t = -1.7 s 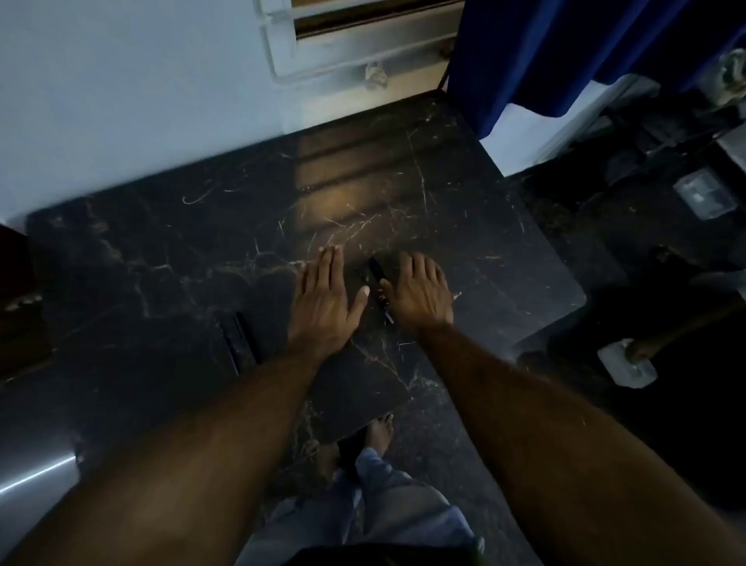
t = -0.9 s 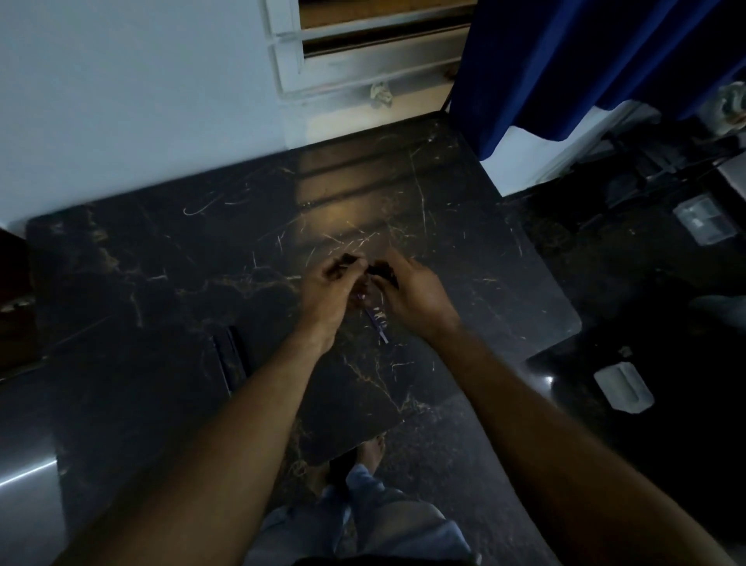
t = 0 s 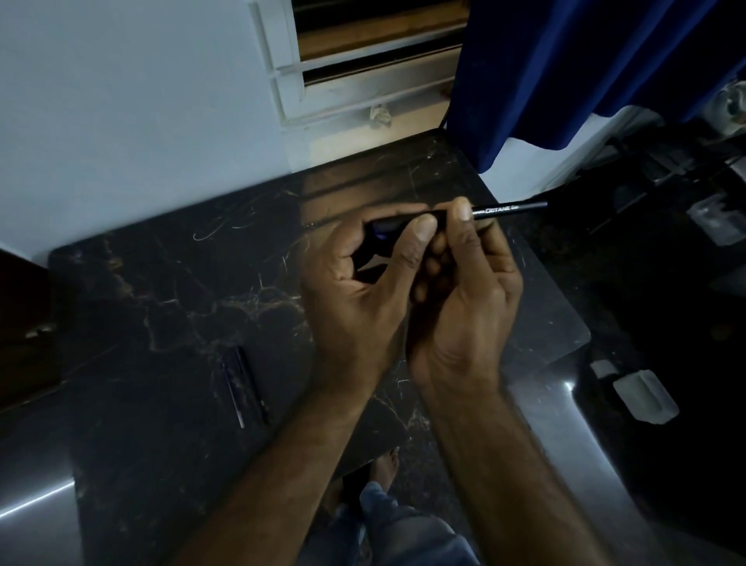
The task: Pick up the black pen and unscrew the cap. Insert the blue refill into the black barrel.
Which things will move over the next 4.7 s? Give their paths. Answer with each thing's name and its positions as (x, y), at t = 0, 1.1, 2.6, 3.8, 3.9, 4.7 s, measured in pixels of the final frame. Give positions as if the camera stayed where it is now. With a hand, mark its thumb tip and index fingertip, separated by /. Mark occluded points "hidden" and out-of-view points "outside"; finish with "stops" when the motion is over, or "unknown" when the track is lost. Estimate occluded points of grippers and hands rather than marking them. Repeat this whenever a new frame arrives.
black pen barrel: (492, 211) (480, 289) (483, 190) (452, 193) (446, 196) (425, 205)
dark blue pen cap: (394, 225) (340, 333) hidden hidden hidden hidden
blue-tipped black pen grip section: hidden (426, 278) (361, 183) (353, 183) (354, 184) (332, 198)
left hand: (412, 231)/(410, 223) (339, 302)/(330, 302) (406, 138)/(393, 186) (359, 169)/(359, 197) (346, 159)/(350, 210) (340, 176)/(350, 212)
right hand: (452, 213)/(440, 228) (448, 284)/(442, 280) (440, 184)/(428, 185) (417, 181)/(407, 186) (412, 184)/(401, 188) (394, 194)/(382, 203)

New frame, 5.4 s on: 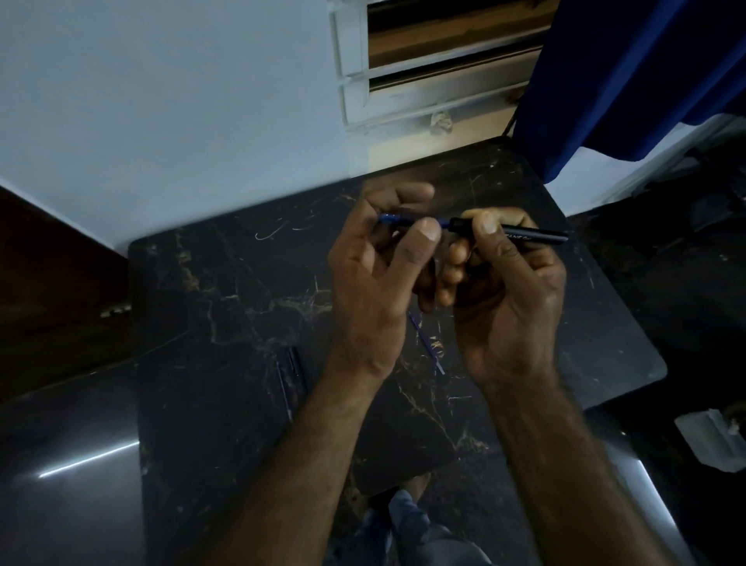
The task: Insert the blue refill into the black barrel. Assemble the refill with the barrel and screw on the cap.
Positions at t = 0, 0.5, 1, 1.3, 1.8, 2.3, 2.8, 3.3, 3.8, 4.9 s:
black pen barrel: (509, 232) (497, 233) (494, 257) (497, 260) (508, 271) (498, 266) (504, 261) (500, 257) (517, 257) (523, 265)
blue-tipped black pen grip section: (406, 221) (367, 221) (367, 217) (321, 228) (365, 338) (368, 339) (380, 340) stops
blue ink refill: hidden (421, 226) (415, 232) (407, 234) (433, 247) (420, 235) (433, 219) (427, 213) (379, 328) (412, 332)
left hand: (421, 217)/(421, 209) (383, 209)/(395, 226) (380, 223)/(387, 207) (329, 221)/(334, 213) (379, 341)/(367, 330) (383, 344)/(369, 323) (410, 228)/(417, 215) (411, 233)/(411, 217) (366, 312)/(368, 309) (431, 329)/(436, 311)
right hand: (475, 221)/(464, 228) (465, 224)/(457, 230) (443, 240)/(422, 230) (450, 243)/(434, 237) (465, 257)/(447, 252) (455, 254)/(440, 247) (462, 246)/(445, 240) (461, 240)/(442, 230) (482, 242)/(461, 231) (502, 248)/(491, 256)

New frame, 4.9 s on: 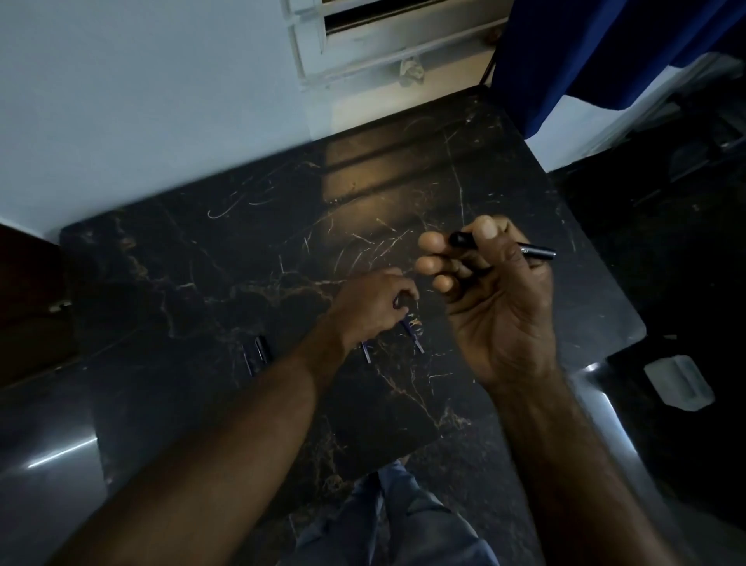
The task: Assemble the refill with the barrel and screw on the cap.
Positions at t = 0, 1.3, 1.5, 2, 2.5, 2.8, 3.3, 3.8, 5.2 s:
black pen barrel: (505, 246) (534, 244) (542, 243) (532, 243) (495, 248) (493, 253) (503, 249) (513, 247) (522, 235)
blue-tipped black pen grip section: (350, 329) (350, 329) (350, 329) (350, 329) hidden hidden hidden hidden (398, 198)
blue ink refill: (408, 326) (451, 232) (462, 243) (467, 267) (525, 280) (533, 263) (577, 244) (565, 218) (562, 232)
left hand: (408, 308)/(412, 288) (371, 232)/(379, 228) (365, 236)/(374, 231) (368, 244)/(373, 238) (372, 233)/(411, 222) (379, 229)/(411, 219) (356, 324)/(352, 321) (349, 286)/(349, 281) (408, 210)/(389, 193)
right hand: (480, 226)/(467, 237) (511, 226)/(489, 231) (519, 224)/(493, 229) (503, 224)/(478, 232) (467, 239)/(452, 246) (465, 238)/(449, 243) (485, 233)/(465, 240) (496, 231)/(473, 236) (487, 216)/(469, 216)

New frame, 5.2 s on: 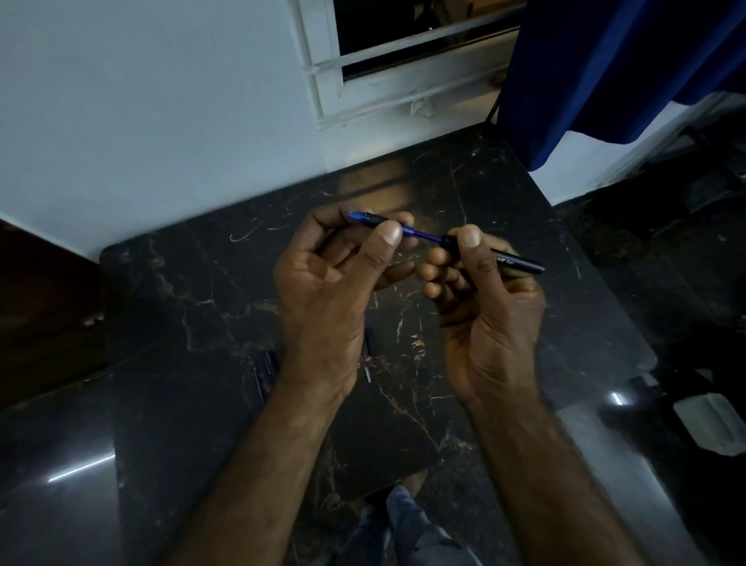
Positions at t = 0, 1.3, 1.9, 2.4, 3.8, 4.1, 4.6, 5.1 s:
black pen barrel: (494, 256) (482, 268) (480, 264) (463, 264) (460, 275) (454, 279) (439, 289) (442, 289)
blue-tipped black pen grip section: (373, 221) (391, 248) (383, 254) (367, 255) (387, 262) (383, 264) (375, 275) (378, 275)
left hand: (389, 231)/(374, 217) (407, 262)/(412, 242) (398, 266)/(403, 248) (380, 262)/(387, 241) (399, 262)/(401, 250) (397, 268)/(399, 253) (386, 281)/(389, 265) (390, 283)/(394, 265)
right hand: (462, 238)/(448, 238) (441, 263)/(434, 247) (454, 238)/(433, 263) (450, 243)/(436, 274) (444, 276)/(440, 263) (444, 270)/(427, 276) (426, 268)/(419, 296) (427, 280)/(414, 292)

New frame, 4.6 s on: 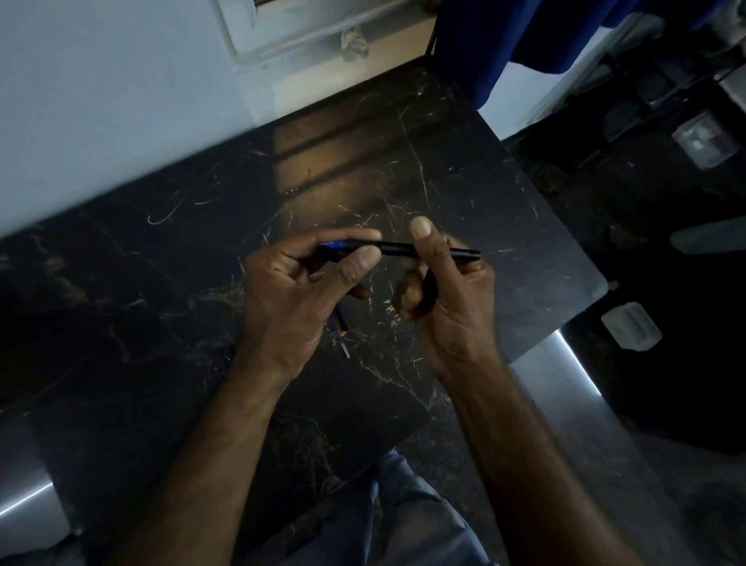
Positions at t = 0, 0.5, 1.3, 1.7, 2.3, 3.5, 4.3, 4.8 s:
black pen barrel: (431, 252) (431, 251) (431, 262) (422, 258) (450, 272) (526, 258) (465, 278) (406, 317)
dark blue pen cap: (342, 317) (342, 317) (342, 317) (342, 317) (338, 316) (411, 234) (383, 241) (364, 280)
blue-tipped black pen grip section: (351, 246) (354, 246) (353, 259) (345, 260) (388, 274) hidden hidden hidden
left hand: (367, 252)/(369, 232) (371, 254)/(375, 232) (371, 266)/(373, 243) (365, 262)/(365, 238) (353, 311)/(338, 313) (427, 236)/(432, 227) (400, 245)/(405, 244) (314, 285)/(317, 287)
right hand: (413, 230)/(408, 263) (414, 244)/(399, 259) (403, 259)/(400, 256) (399, 250)/(393, 262) (423, 262)/(422, 274) (497, 246)/(495, 248) (440, 268)/(432, 267) (395, 317)/(398, 312)

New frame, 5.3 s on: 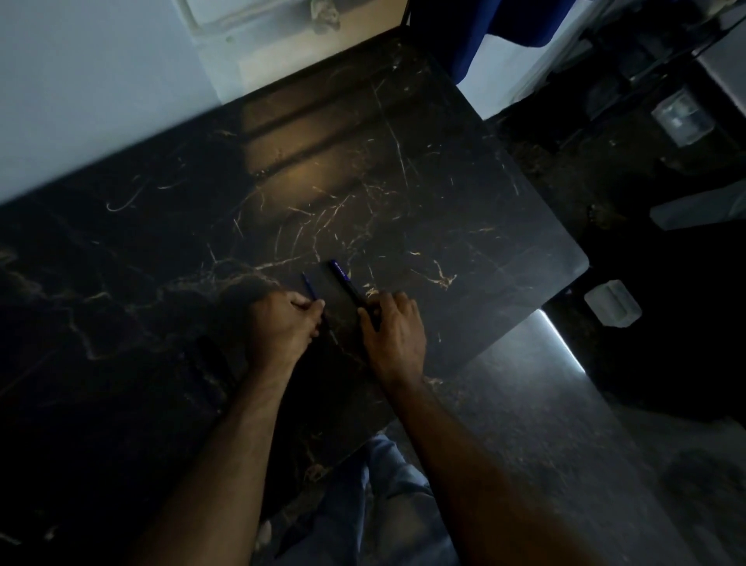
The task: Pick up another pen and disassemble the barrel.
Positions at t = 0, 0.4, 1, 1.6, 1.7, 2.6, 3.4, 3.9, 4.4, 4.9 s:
black pen with blue tip: hidden hidden hidden (274, 339) (283, 331) (244, 340) (178, 350) (192, 386) (187, 410) (54, 407)
dark blue pen cap: hidden hidden hidden (251, 313) (253, 307) (177, 332) (141, 379) (166, 366) (145, 375) hidden
left hand: (317, 300)/(315, 314) (240, 281)/(248, 292) (184, 297)/(192, 305) (257, 315)/(259, 301) (257, 315)/(259, 293) (198, 340)/(188, 294) (120, 346)/(150, 344) (185, 373)/(154, 343) (158, 365)/(136, 346) (27, 410)/(39, 360)
right hand: (361, 310)/(372, 302) (348, 332)/(353, 322) (225, 378)/(232, 356) (276, 350)/(274, 345) (283, 337)/(278, 336) (243, 323)/(226, 308) (208, 338)/(175, 365) (210, 377)/(187, 395) (207, 396)/(182, 405) (167, 340)/(193, 342)

